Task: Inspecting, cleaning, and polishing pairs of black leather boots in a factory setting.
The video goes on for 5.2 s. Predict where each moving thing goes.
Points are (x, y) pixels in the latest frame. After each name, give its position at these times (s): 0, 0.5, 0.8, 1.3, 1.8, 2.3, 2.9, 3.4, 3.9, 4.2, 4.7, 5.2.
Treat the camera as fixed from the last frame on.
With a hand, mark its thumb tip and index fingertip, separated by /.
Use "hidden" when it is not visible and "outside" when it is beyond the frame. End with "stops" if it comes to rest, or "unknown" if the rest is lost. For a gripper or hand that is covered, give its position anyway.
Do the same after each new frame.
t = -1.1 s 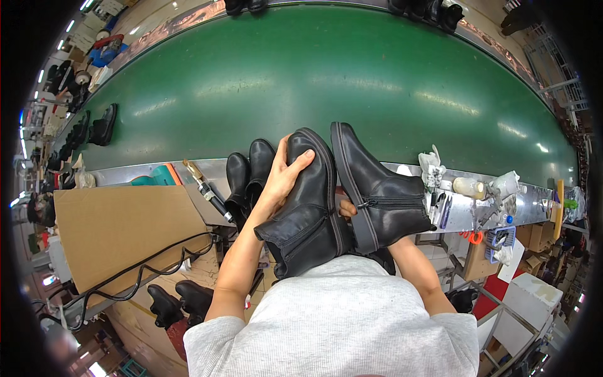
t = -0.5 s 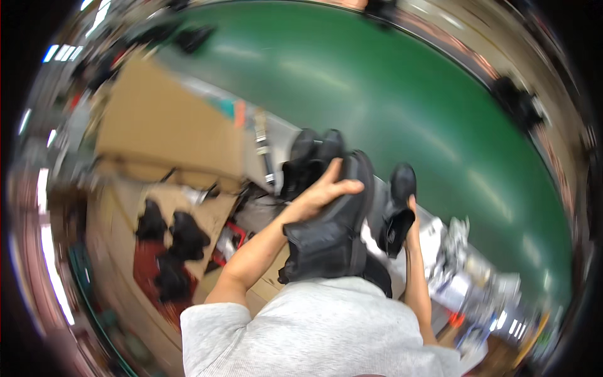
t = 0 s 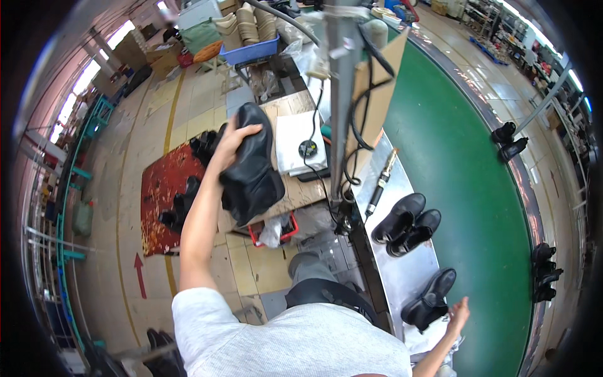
black leather ankle boot: (251, 165) (298, 102) (296, 98) (276, 105) (277, 109) (303, 279) (387, 303) (418, 296) (419, 296) (420, 298) (423, 299) (425, 302)
flat wooden stick tool: hidden hidden hidden hidden (436, 346) (436, 346) (451, 342) (436, 313) (437, 316) (438, 317) (449, 316) (455, 323)
left hand: (260, 129)/(251, 114) (305, 78)/(295, 68) (304, 76)/(296, 67) (319, 88)/(321, 84) (262, 168)/(269, 171) (326, 237)/(332, 249) (422, 283)/(425, 262) (444, 291)/(451, 270) (447, 292)/(453, 273) (448, 295)/(456, 276) (449, 298)/(457, 278) (452, 301)/(459, 281)
right hand: (466, 298)/(459, 301) (429, 350)/(429, 349) (412, 349)/(413, 348) (401, 343)/(398, 345) (422, 355)/(424, 354) (418, 332)/(427, 328) (450, 338)/(451, 338) (442, 305)/(430, 296) (442, 303)/(423, 308) (441, 300)/(428, 308) (453, 297)/(433, 309) (460, 302)/(437, 319)

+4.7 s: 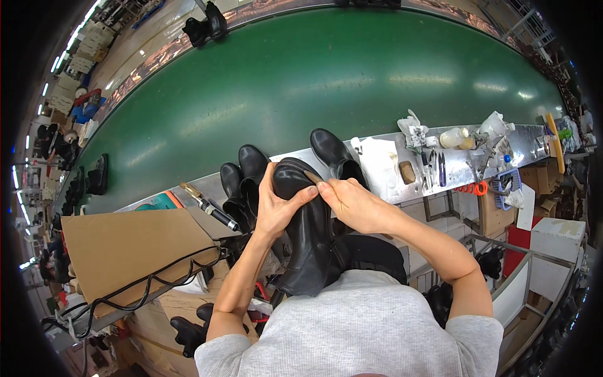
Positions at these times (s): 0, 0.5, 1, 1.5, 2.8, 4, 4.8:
black leather ankle boot: (307, 231) (313, 228) (318, 225) (302, 221) (305, 220) (301, 221) (273, 190)
black leather ankle boot: (336, 159) (336, 159) (336, 159) (336, 159) (336, 159) (336, 159) (372, 150)
flat wooden stick tool: (341, 198) (354, 192) (358, 189) (395, 162) stops
left hand: (318, 189)/(298, 168) (325, 185)/(304, 165) (330, 185)/(308, 164) (303, 173)/(294, 158) (309, 171)/(297, 155) (303, 177)/(296, 159) (244, 191)/(287, 164)
right hand: (319, 183)/(336, 202) (330, 172)/(350, 201) (330, 169)/(339, 186) (390, 155)/(395, 151) (316, 162)/(320, 166) (357, 159)/(355, 145) (368, 180)/(368, 164)

